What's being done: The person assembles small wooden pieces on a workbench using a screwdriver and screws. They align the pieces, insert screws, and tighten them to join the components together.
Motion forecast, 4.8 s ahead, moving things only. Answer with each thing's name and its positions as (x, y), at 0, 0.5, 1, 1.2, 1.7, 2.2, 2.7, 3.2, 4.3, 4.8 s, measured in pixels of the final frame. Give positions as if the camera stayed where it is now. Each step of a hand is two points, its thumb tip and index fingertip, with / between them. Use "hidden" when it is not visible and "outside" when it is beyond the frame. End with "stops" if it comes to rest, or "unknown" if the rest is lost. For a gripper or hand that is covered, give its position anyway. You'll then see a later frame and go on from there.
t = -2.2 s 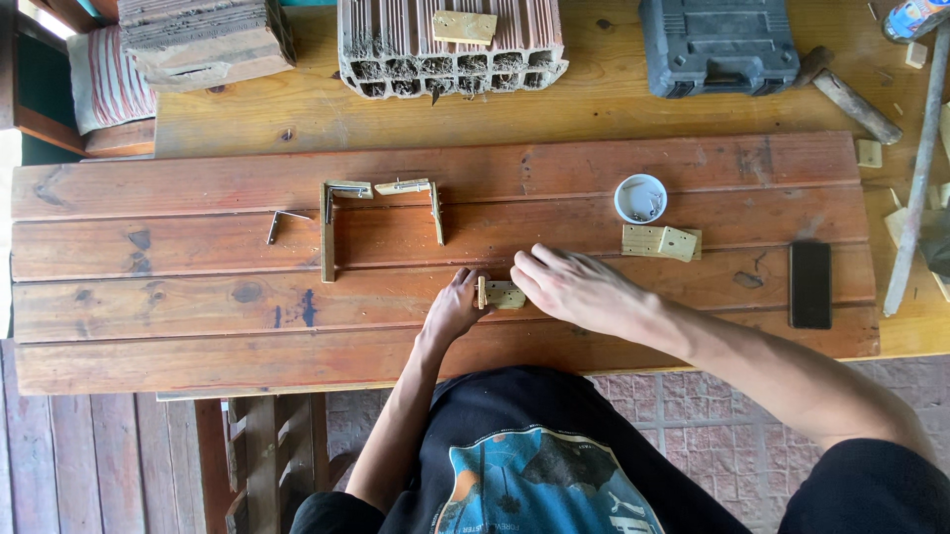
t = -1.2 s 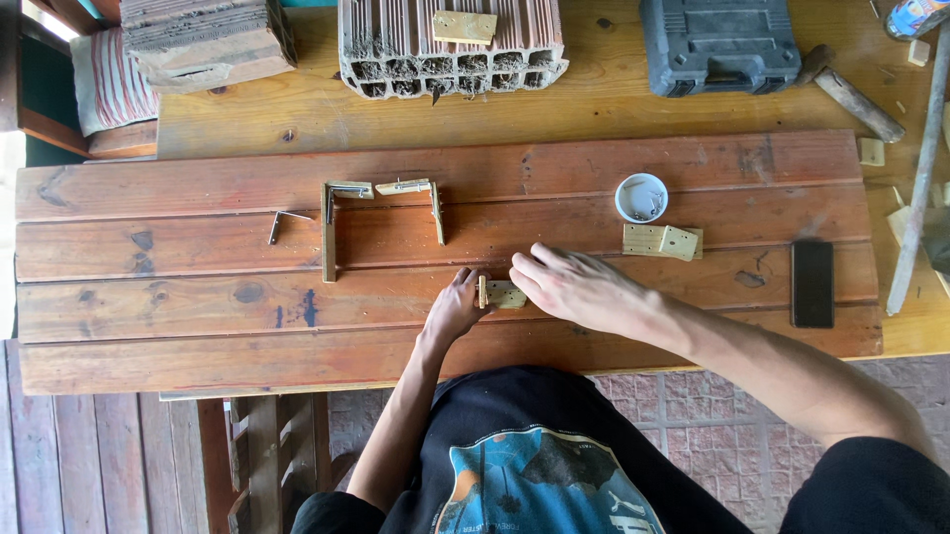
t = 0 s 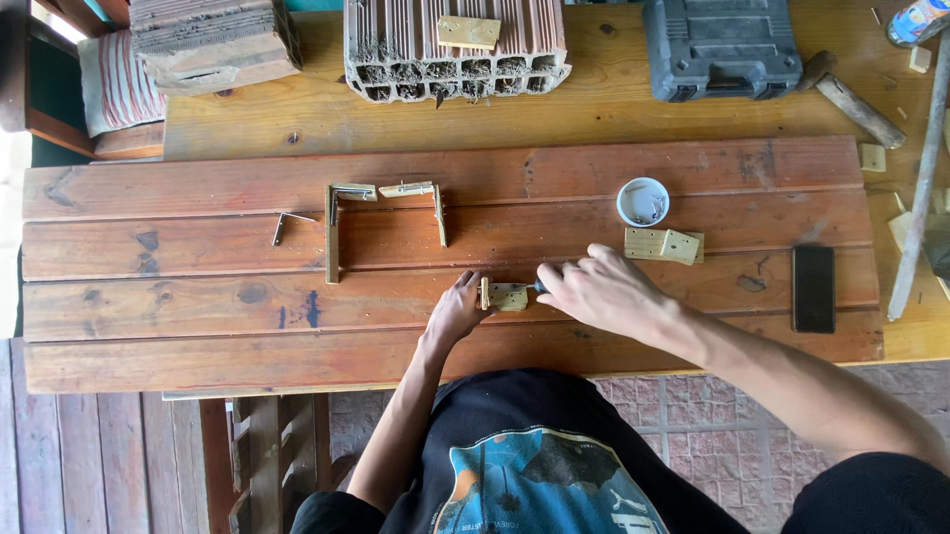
right hand: (544, 299)/(553, 282) (517, 306)/(516, 279) (527, 295)/(508, 278) (535, 298)/(527, 288) (538, 300)/(552, 286) (537, 306)/(533, 278) (523, 308)/(540, 283) (563, 299)/(546, 284) (523, 294)/(540, 272) (543, 295)/(521, 265)

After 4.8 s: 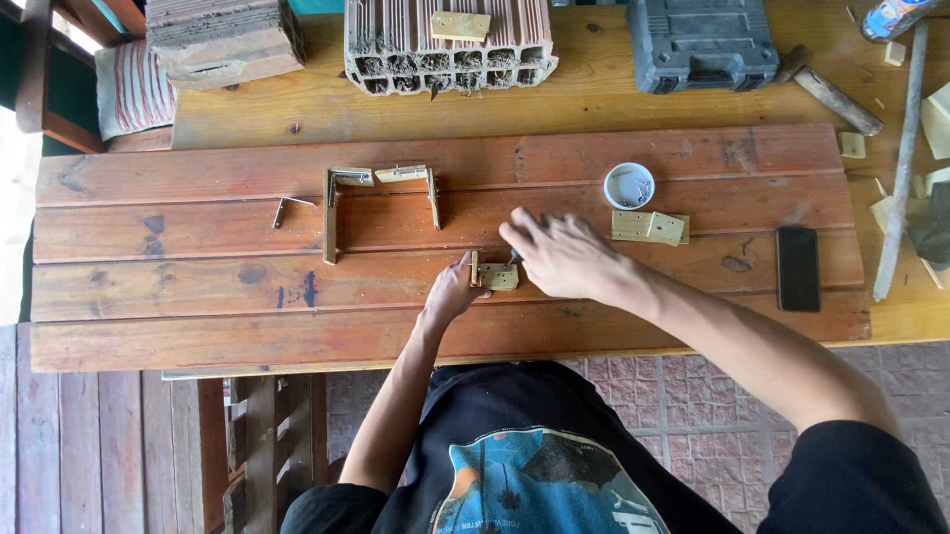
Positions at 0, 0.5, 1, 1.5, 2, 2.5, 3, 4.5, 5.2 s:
L-shaped wooden piece with metal bracket: (493, 274) (492, 274) (491, 275) (490, 274) (495, 270) (492, 265) (482, 263) (478, 257) (479, 256)
screwdriver with black and green handle: (515, 255) (514, 257) (514, 260) (513, 262) (530, 246) (535, 246) (532, 232) (520, 213) (519, 213)
left hand: (484, 295)/(473, 255) (484, 293)/(475, 256) (483, 293)/(477, 264) (485, 293)/(477, 264) (497, 289)/(481, 258) (489, 268)/(479, 251) (478, 261)/(472, 256) stops
right hand: (526, 260)/(505, 231) (517, 259)/(507, 245) (509, 256)/(529, 238) (508, 270)/(493, 226) (543, 248)/(528, 231) (543, 251)/(530, 230) (541, 237)/(534, 219) (501, 222)/(525, 192) (502, 220)/(525, 190)

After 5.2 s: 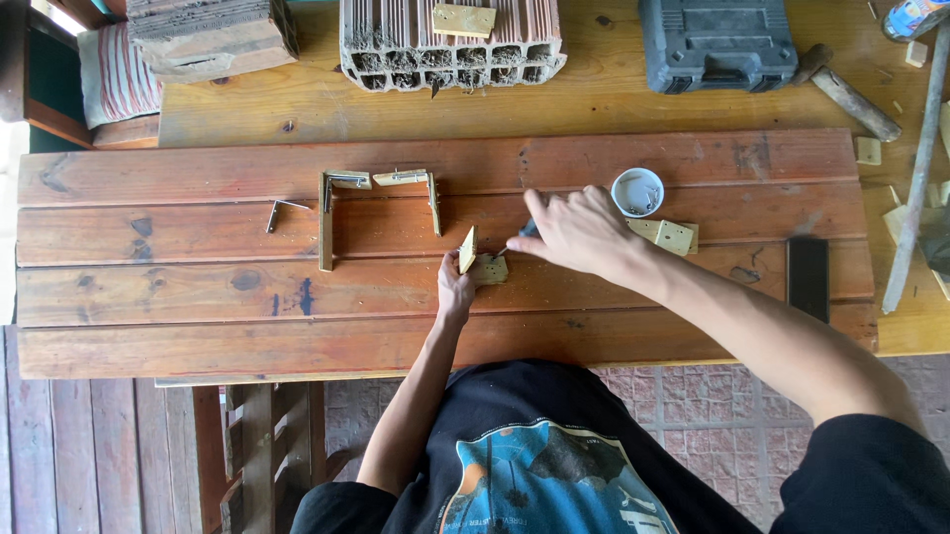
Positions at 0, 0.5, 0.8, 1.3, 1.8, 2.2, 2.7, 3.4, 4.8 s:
L-shaped wooden piece with metal bracket: (481, 263) (480, 262) (481, 263) (481, 262) (481, 262) (476, 261) (513, 261) (522, 265) (507, 277)
screwdriver with black and green handle: (527, 230) (523, 237) (525, 236) (522, 227) (529, 233) (579, 204) (579, 245) (560, 233) (560, 233)
left hand: (475, 263)/(469, 250) (477, 261)/(466, 252) (478, 261)/(468, 252) (479, 260)/(465, 250) (476, 264)/(466, 250) (482, 253)/(472, 244) (518, 261)/(508, 249) (537, 270)/(523, 257) (512, 281)/(502, 264)
right hand: (509, 237)/(533, 203) (540, 238)/(521, 211) (537, 240)/(526, 212) (518, 225)/(526, 196) (530, 247)/(514, 194) (589, 220)/(596, 211) (568, 276)/(588, 269) (639, 206)/(632, 203) (516, 266)/(513, 256)

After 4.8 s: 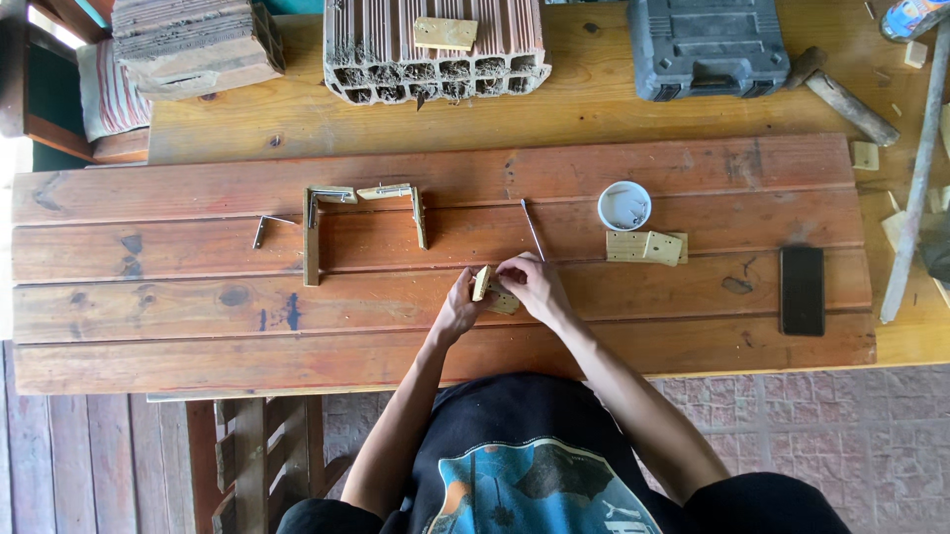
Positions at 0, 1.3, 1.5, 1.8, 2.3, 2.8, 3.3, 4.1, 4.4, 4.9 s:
screwdriver with black and green handle: (536, 237) (536, 237) (536, 237) (554, 259) (533, 255) (518, 253) (481, 276) (485, 262) (482, 260) (489, 255)
right hand: (503, 281)/(499, 271) (495, 277)/(508, 280) (536, 274)/(561, 271) (571, 276)/(576, 272) (587, 256)/(555, 245) (560, 257)/(534, 249) (526, 274)/(505, 266) (493, 256)/(501, 234) (505, 257)/(495, 243) (512, 246)/(489, 221)

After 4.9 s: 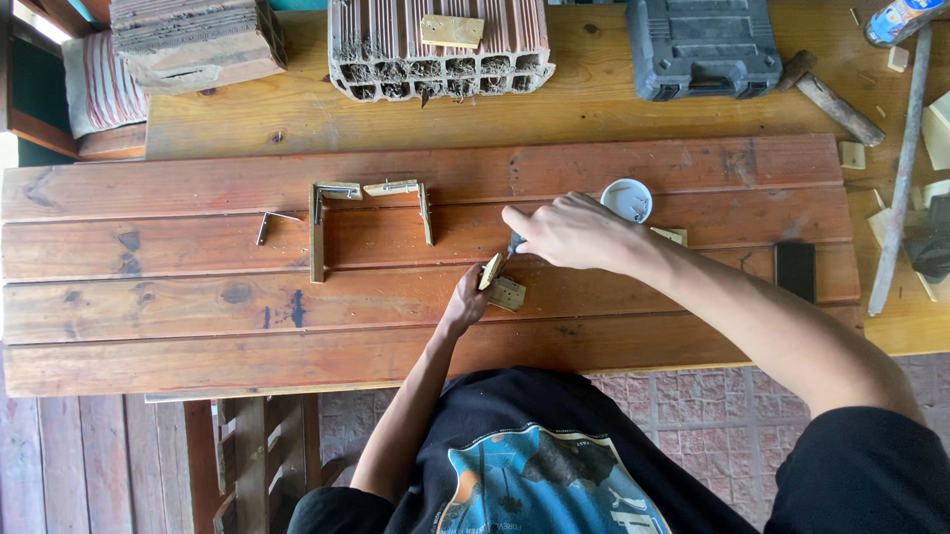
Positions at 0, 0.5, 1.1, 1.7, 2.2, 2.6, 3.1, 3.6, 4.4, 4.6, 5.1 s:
right hand: (529, 237)/(505, 213) (502, 253)/(498, 231) (527, 252)/(496, 242) (516, 253)/(501, 242) (524, 250)/(493, 233) (507, 252)/(484, 228) (525, 255)/(500, 238) (533, 252)/(502, 237) (494, 269)/(503, 250) (499, 276)/(492, 242) (503, 266)/(488, 229)

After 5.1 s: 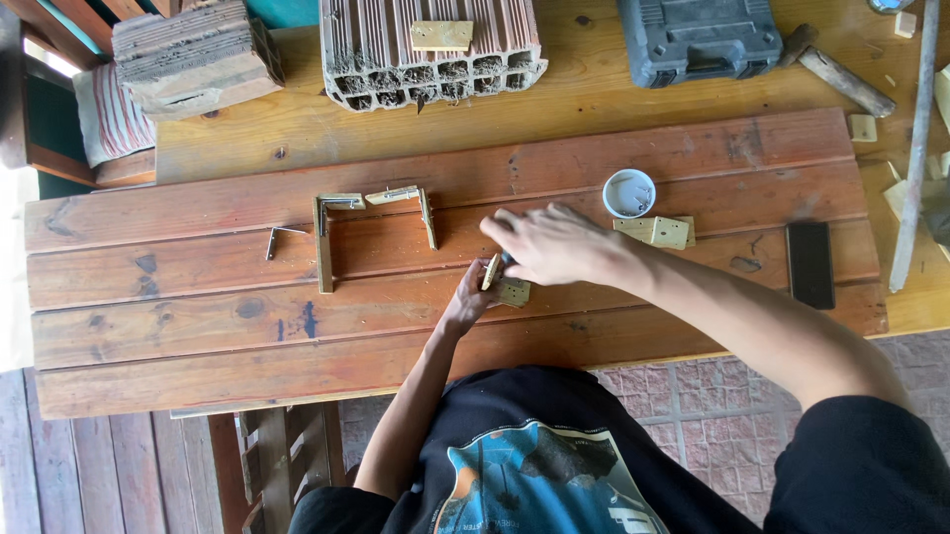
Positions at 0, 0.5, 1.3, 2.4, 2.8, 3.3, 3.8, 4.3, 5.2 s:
screwdriver with black and green handle: (506, 258) (509, 271) (513, 262) (509, 270) (514, 264) (519, 258) hidden hidden (576, 242)
left hand: (503, 286)/(500, 266) (505, 283)/(499, 264) (503, 287)/(500, 264) (502, 289)/(498, 269) (502, 287)/(499, 268) (501, 287)/(499, 266) (500, 289)/(496, 264) (496, 296)/(494, 267) (518, 284)/(515, 286)
right hand: (506, 266)/(489, 230) (529, 262)/(495, 248) (513, 278)/(510, 233) (530, 262)/(506, 251) (504, 257)/(519, 246) (526, 261)/(519, 239) (507, 265)/(495, 258) (481, 266)/(491, 267) (586, 259)/(594, 251)

